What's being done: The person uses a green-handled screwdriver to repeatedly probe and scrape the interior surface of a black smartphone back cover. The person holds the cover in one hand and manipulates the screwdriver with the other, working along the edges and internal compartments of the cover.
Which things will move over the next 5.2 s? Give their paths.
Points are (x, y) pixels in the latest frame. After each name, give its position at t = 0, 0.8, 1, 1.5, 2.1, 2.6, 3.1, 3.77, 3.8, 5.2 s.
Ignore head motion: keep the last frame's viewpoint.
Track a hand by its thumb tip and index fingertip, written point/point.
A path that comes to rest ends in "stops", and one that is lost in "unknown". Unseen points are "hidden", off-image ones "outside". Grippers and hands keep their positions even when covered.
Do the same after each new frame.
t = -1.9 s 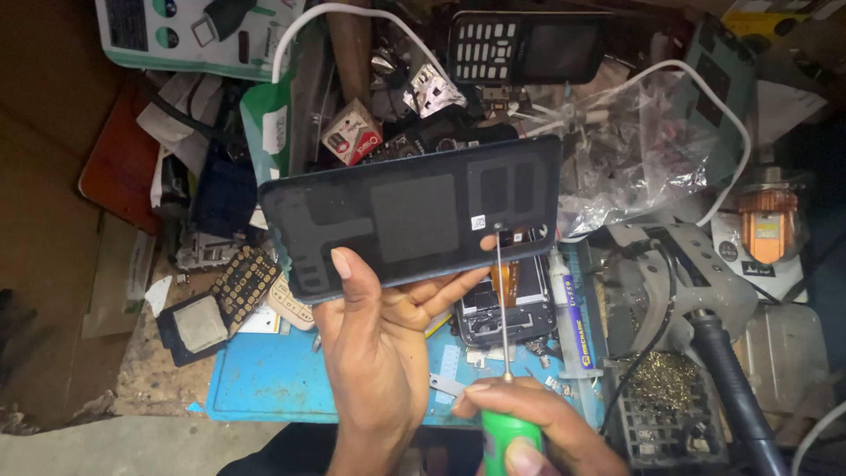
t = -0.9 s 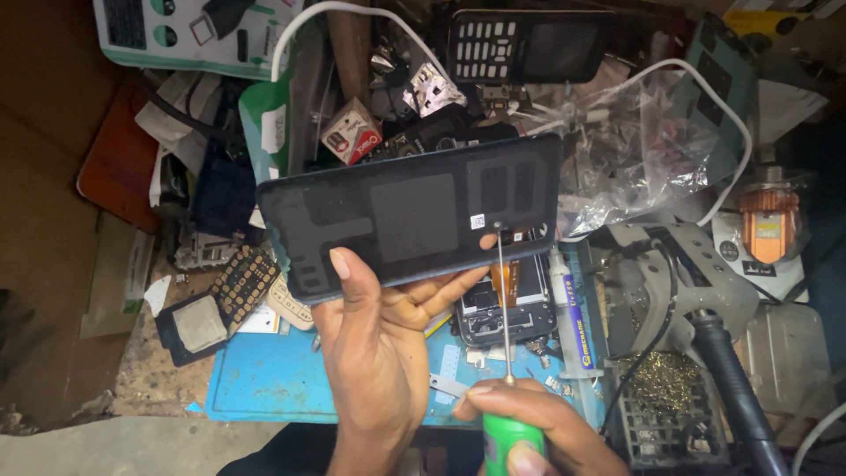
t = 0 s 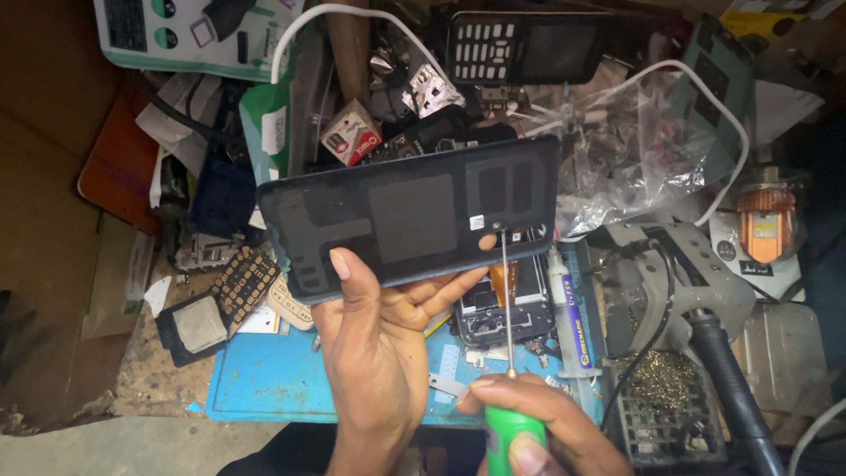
left hand: (335, 255)/(394, 211) (336, 252)/(399, 213) (337, 254)/(399, 215) (336, 252)/(417, 217) (333, 252)/(410, 219) (334, 256)/(402, 215) (336, 256)/(405, 220) (334, 256)/(394, 214) stops
right hand: (519, 443)/(488, 390) (518, 446)/(486, 393) (520, 446)/(488, 389) (516, 462)/(484, 406) (521, 437)/(488, 387) (512, 455)/(480, 400) (513, 454)/(478, 400) (518, 446)/(484, 394) (520, 440)/(487, 389) (522, 440)/(487, 387)

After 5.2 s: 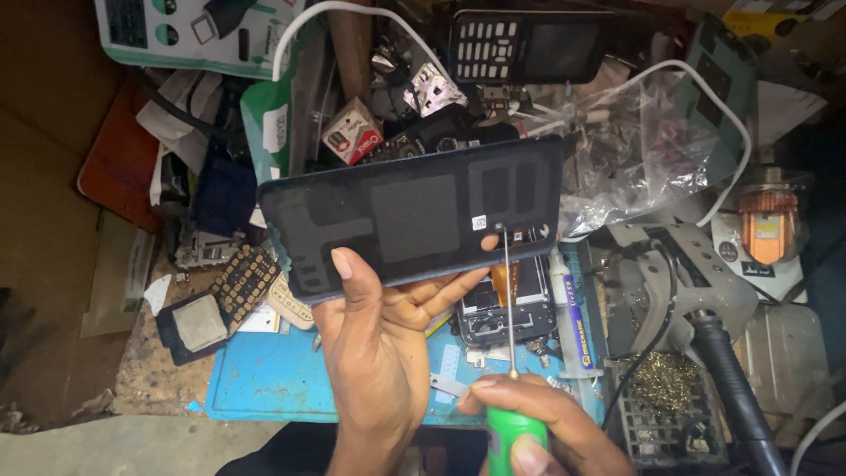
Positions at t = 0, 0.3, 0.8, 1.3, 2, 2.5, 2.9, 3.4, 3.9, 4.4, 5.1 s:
green-handled screwdriver: (516, 415) (511, 419) (504, 423) (493, 431) (479, 446) (470, 450) (472, 449) (462, 459) stops
left hand: (334, 255)/(397, 217) (337, 252)/(413, 217) (343, 254)/(419, 223) (335, 254)/(420, 220) (329, 258)/(403, 218) (330, 257)/(402, 214) (333, 253)/(415, 224) (336, 259)/(408, 212) stops
right hand: (523, 440)/(488, 387) (516, 458)/(481, 401) (503, 457)/(473, 400) (490, 461)/(464, 408) outside/(443, 430) outside/(444, 431) outside/(444, 429) outside/(431, 439) outside/(430, 437) outside/(431, 430) outside/(436, 437)

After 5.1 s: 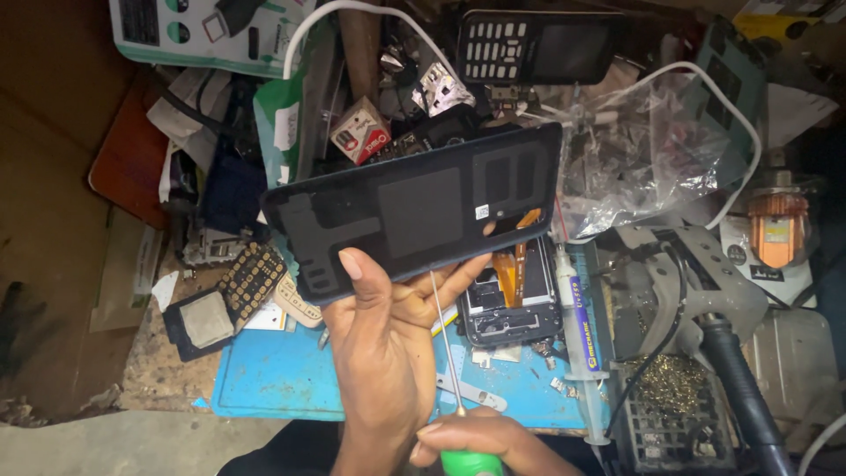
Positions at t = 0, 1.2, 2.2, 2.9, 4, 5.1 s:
black smartphone back cover: (415, 213) (419, 213) (434, 212) (546, 278) (510, 320) (524, 321)
green-handled screwdriver: (469, 454) (475, 452) (496, 442) (543, 407) (508, 428) (533, 432)
left hand: (345, 258)/(419, 212) (350, 254)/(424, 210) (387, 245)/(438, 222) (504, 284)/(506, 256) (494, 291)/(466, 272) (348, 219)/(194, 126)
right hand: outside/(440, 436) outside/(441, 430) outside/(474, 420) (539, 458)/(560, 335) (498, 439)/(505, 369) (523, 453)/(507, 399)

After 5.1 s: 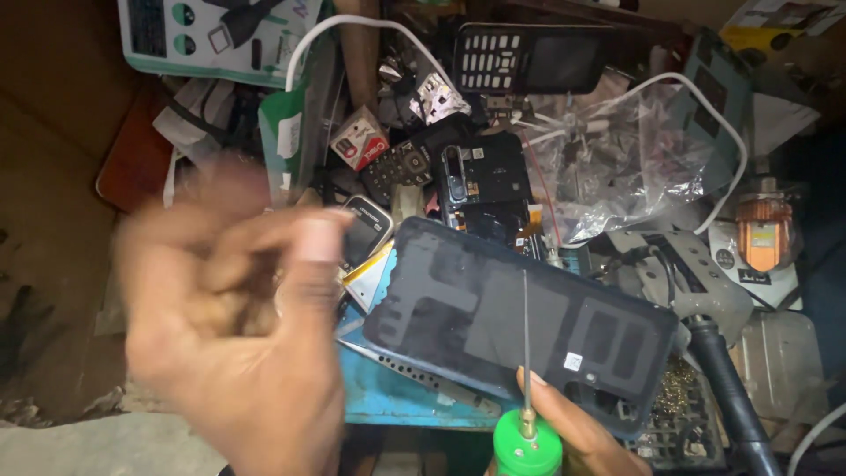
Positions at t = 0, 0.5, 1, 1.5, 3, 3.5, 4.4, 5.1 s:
black smartphone back cover: (518, 327) (501, 339) (508, 329) (487, 350) (440, 206) (441, 211) (451, 207) (444, 214)
green-handled screwdriver: (527, 436) (507, 443) (525, 429) (544, 422) (503, 422) (470, 434) (456, 443) (444, 451)
left hand: (341, 226)/(199, 142) (435, 261)/(414, 241) (446, 276)/(454, 252) (436, 333)/(460, 308) (349, 225)/(379, 198) (305, 230)/(386, 197) (309, 240)/(393, 201) (313, 233)/(381, 172)
right hand: (518, 457)/(502, 404) (514, 451)/(503, 399) (533, 387)/(495, 399) (522, 472)/(542, 363) (494, 465)/(511, 346) (464, 468)/(463, 370) (460, 440)/(439, 378) (436, 471)/(422, 392)

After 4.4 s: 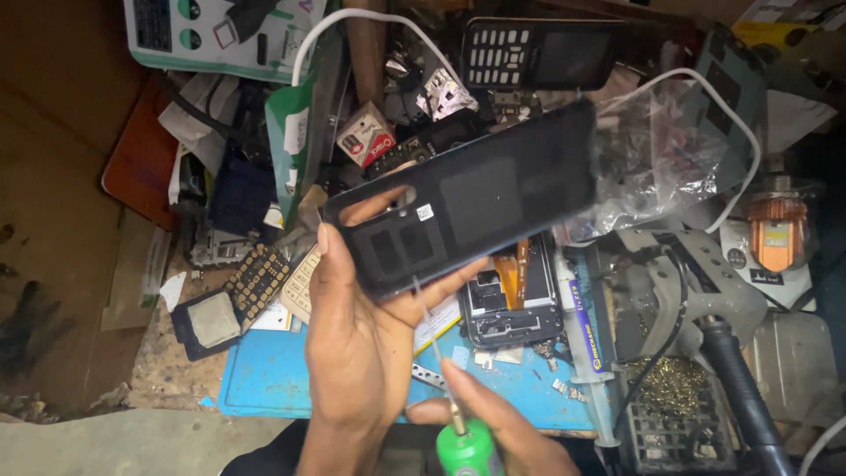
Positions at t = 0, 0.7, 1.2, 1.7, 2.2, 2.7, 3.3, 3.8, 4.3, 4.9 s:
black smartphone back cover: (463, 200) (455, 207) (458, 207) (464, 209) (468, 211) (471, 214) (473, 212) (486, 219) (494, 225) (508, 234)
green-handled screwdriver: (463, 438) (450, 445) (455, 452) (451, 457) (452, 454) (454, 455) (457, 454) (460, 454) (464, 454) (476, 448)
left hand: (319, 232)/(403, 193) (323, 224)/(391, 164) (330, 223)/(395, 167) (330, 223)/(398, 166) (336, 226)/(404, 167) (338, 227)/(406, 168) (338, 224)/(409, 167) (355, 229)/(426, 171) (334, 240)/(438, 178) (352, 242)/(457, 192)
right hand: (466, 435)/(445, 372) (442, 465)/(429, 386) outside/(425, 414) (448, 474)/(422, 417) (451, 475)/(420, 415) (453, 473)/(423, 413) (451, 474)/(424, 414) (458, 474)/(429, 412) outside/(434, 409) outside/(442, 407)

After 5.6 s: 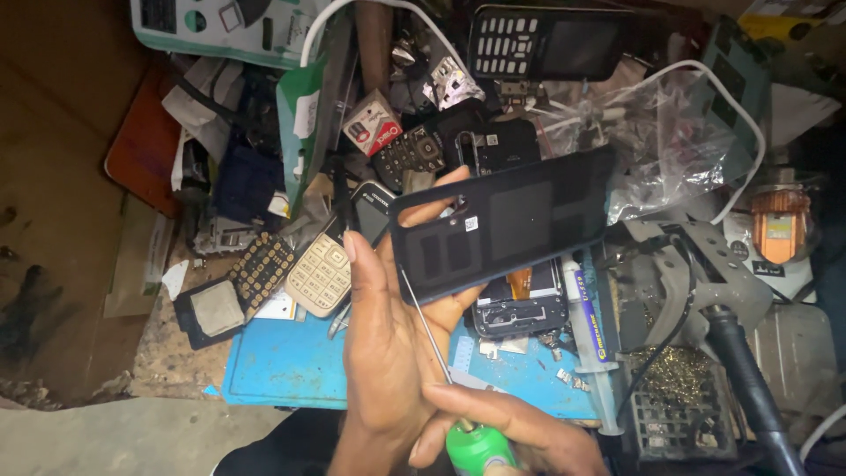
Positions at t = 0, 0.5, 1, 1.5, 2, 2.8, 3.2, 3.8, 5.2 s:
black smartphone back cover: (502, 225) (492, 225) (487, 221) (502, 230) (511, 232) (466, 233) (481, 238) (473, 252) (473, 252)
green-handled screwdriver: (472, 438) (469, 441) (468, 441) (470, 437) (470, 436) (477, 442) (496, 417) (486, 434) (472, 456)
left hand: (347, 236)/(454, 187) (337, 233)/(452, 184) (329, 236)/(436, 183) (344, 233)/(453, 184) (351, 237)/(458, 196) (377, 216)/(389, 163) (415, 230)/(402, 201) (456, 260)/(398, 193) (406, 255)/(310, 202)
right hand: (484, 462)/(437, 397) (471, 473)/(434, 401) (476, 472)/(434, 400) (474, 464)/(438, 394) (474, 461)/(437, 396) (488, 467)/(443, 409) (511, 454)/(465, 386) outside/(453, 413) (463, 466)/(437, 433)

